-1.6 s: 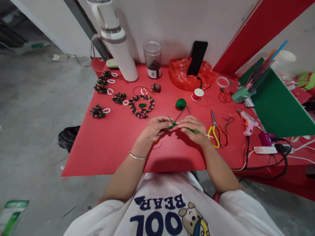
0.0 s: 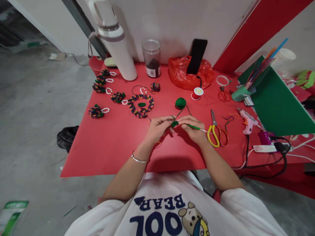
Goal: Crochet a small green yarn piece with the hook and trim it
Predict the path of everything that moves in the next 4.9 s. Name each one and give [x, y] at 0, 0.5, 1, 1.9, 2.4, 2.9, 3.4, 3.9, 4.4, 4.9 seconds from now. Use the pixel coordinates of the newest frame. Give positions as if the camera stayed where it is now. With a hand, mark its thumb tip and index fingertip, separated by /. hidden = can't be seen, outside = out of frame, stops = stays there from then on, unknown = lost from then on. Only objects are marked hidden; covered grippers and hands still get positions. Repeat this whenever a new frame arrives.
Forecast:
green-handled crochet hook: [192, 127] [185, 135] [193, 129] [197, 126] [193, 123] [186, 132] [192, 130] [194, 129] [198, 127] [194, 124]
left hand: [177, 121]/[178, 120] [177, 121]/[175, 114] [174, 124]/[175, 117] [172, 126]/[175, 122] [177, 124]/[177, 116] [176, 122]/[175, 112] [175, 124]/[177, 118] [171, 125]/[175, 119] [169, 127]/[174, 124] [172, 127]/[175, 123]
right hand: [181, 125]/[177, 125] [176, 127]/[172, 124] [181, 128]/[176, 124] [186, 127]/[181, 127] [185, 122]/[179, 123] [177, 127]/[173, 123] [180, 129]/[175, 124] [181, 130]/[177, 127] [186, 129]/[181, 129] [188, 124]/[182, 125]

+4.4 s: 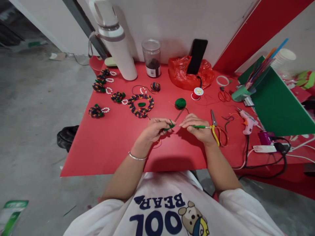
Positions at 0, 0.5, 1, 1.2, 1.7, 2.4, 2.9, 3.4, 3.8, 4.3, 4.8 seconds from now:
green-handled crochet hook: [198, 127] [194, 123] [193, 123] [191, 125] [191, 123] [192, 124] [191, 129] [194, 124] [193, 126] [189, 130] [178, 131]
small green crochet piece: [170, 127] [172, 126] [172, 125] [174, 124] [175, 123] [175, 123] [177, 124] [174, 129] [174, 129] [173, 124] [170, 119]
left hand: [169, 127]/[174, 124] [172, 127]/[175, 123] [173, 126]/[175, 124] [176, 127]/[175, 125] [176, 122]/[177, 119] [178, 124]/[177, 121] [178, 126]/[177, 121] [176, 129]/[176, 126] [172, 128]/[176, 128] [170, 124]/[174, 124] [173, 116]/[170, 114]
right hand: [186, 129]/[181, 129] [188, 124]/[182, 125] [188, 122]/[183, 123] [182, 125]/[178, 124] [182, 123]/[178, 121] [183, 122]/[178, 122] [180, 126]/[176, 124] [186, 125]/[182, 128] [184, 127]/[180, 130] [179, 128]/[175, 128] [178, 125]/[169, 116]

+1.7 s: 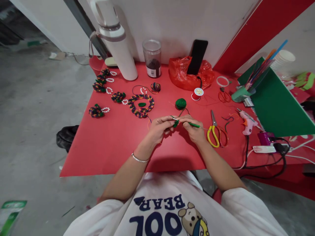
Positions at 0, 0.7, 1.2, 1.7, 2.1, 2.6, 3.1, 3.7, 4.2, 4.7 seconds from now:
green-handled crochet hook: [191, 124] [193, 124] [192, 129] [195, 124] [194, 126] [190, 130] [179, 131] [167, 118] stops
small green crochet piece: [176, 123] [176, 124] [177, 124] [175, 129] [174, 129] [174, 125] [170, 120] [168, 109] stops
left hand: [177, 123]/[178, 119] [178, 124]/[177, 121] [179, 126]/[177, 121] [176, 129]/[177, 127] [173, 129]/[176, 128] [171, 124]/[174, 124] [174, 116]/[171, 114] [168, 106]/[167, 104] [168, 107]/[168, 106] [168, 107]/[168, 107]
right hand: [183, 123]/[179, 121] [183, 122]/[179, 122] [181, 127]/[177, 124] [187, 125]/[182, 128] [184, 128]/[180, 130] [180, 128]/[176, 129] [179, 126]/[170, 117] [192, 65]/[207, 59] [190, 60]/[203, 58] unknown

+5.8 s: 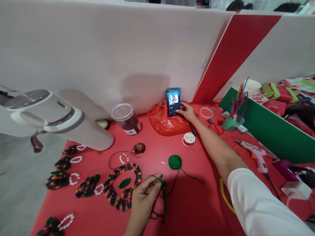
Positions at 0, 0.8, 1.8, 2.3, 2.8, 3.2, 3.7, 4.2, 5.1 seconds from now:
green-handled crochet hook: [165, 197] [165, 198] [165, 208] [165, 204] [165, 212] [175, 220] outside [189, 233] [188, 235]
small green crochet piece: [163, 184] [164, 184] [163, 191] [163, 189] [161, 193] [160, 206] [160, 209] [165, 212] [164, 209]
left hand: [161, 182]/[161, 176] [161, 182]/[161, 176] [163, 191]/[161, 179] [163, 188]/[162, 177] [162, 195]/[159, 181] [161, 209]/[155, 192] [166, 217]/[159, 197] [167, 220]/[161, 194] [160, 214]/[164, 209]
right hand: [175, 111]/[177, 103] [179, 107]/[180, 103] [150, 124]/[159, 109] [153, 122]/[156, 116] [166, 205]/[157, 200] [167, 219]/[161, 215] [174, 228]/[162, 227] [174, 229]/[167, 229] [174, 226]/[164, 227]

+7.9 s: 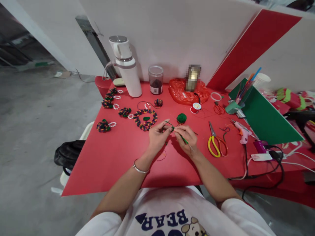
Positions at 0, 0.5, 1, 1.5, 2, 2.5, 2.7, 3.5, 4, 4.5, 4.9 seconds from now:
green-handled crochet hook: [183, 138] [188, 140] [191, 138] [191, 139] [193, 135] [183, 141] [188, 139] [193, 136] [182, 141] [192, 133] [191, 135]
small green crochet piece: [172, 128] [174, 130] [171, 132] [169, 134] [170, 135] [173, 130] [171, 132] [168, 137] [173, 130] [173, 137] [172, 136]
left hand: [174, 129]/[170, 120] [175, 129]/[173, 122] [172, 132]/[171, 125] [170, 134]/[170, 127] [172, 136]/[172, 129] [174, 131]/[173, 124] [172, 133]/[172, 127] [170, 138]/[170, 134] [176, 131]/[174, 125] [173, 138]/[174, 135] [170, 137]/[173, 136]
right hand: [177, 134]/[172, 131] [179, 136]/[175, 132] [180, 139]/[175, 134] [180, 141]/[175, 136] [184, 136]/[177, 135] [175, 137]/[172, 132] [178, 139]/[173, 133] [184, 138]/[178, 138] [174, 136]/[172, 132] [185, 134]/[179, 135] [182, 136]/[177, 137]

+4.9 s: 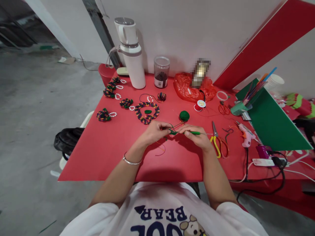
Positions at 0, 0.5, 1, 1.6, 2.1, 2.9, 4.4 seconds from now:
green-handled crochet hook: [193, 132] [194, 132] [192, 134] [182, 140] stops
small green crochet piece: [173, 132] [173, 132] [173, 131] [172, 125] stops
left hand: [171, 133]/[175, 132] [172, 133]/[174, 132] [170, 130]/[173, 130] [171, 122]/[173, 124] [168, 123]/[172, 123] [170, 122]/[174, 125] [173, 124]/[172, 119]
right hand: [184, 133]/[179, 133] [184, 132]/[180, 133] [181, 132]/[178, 134] [174, 134]/[171, 130] stops

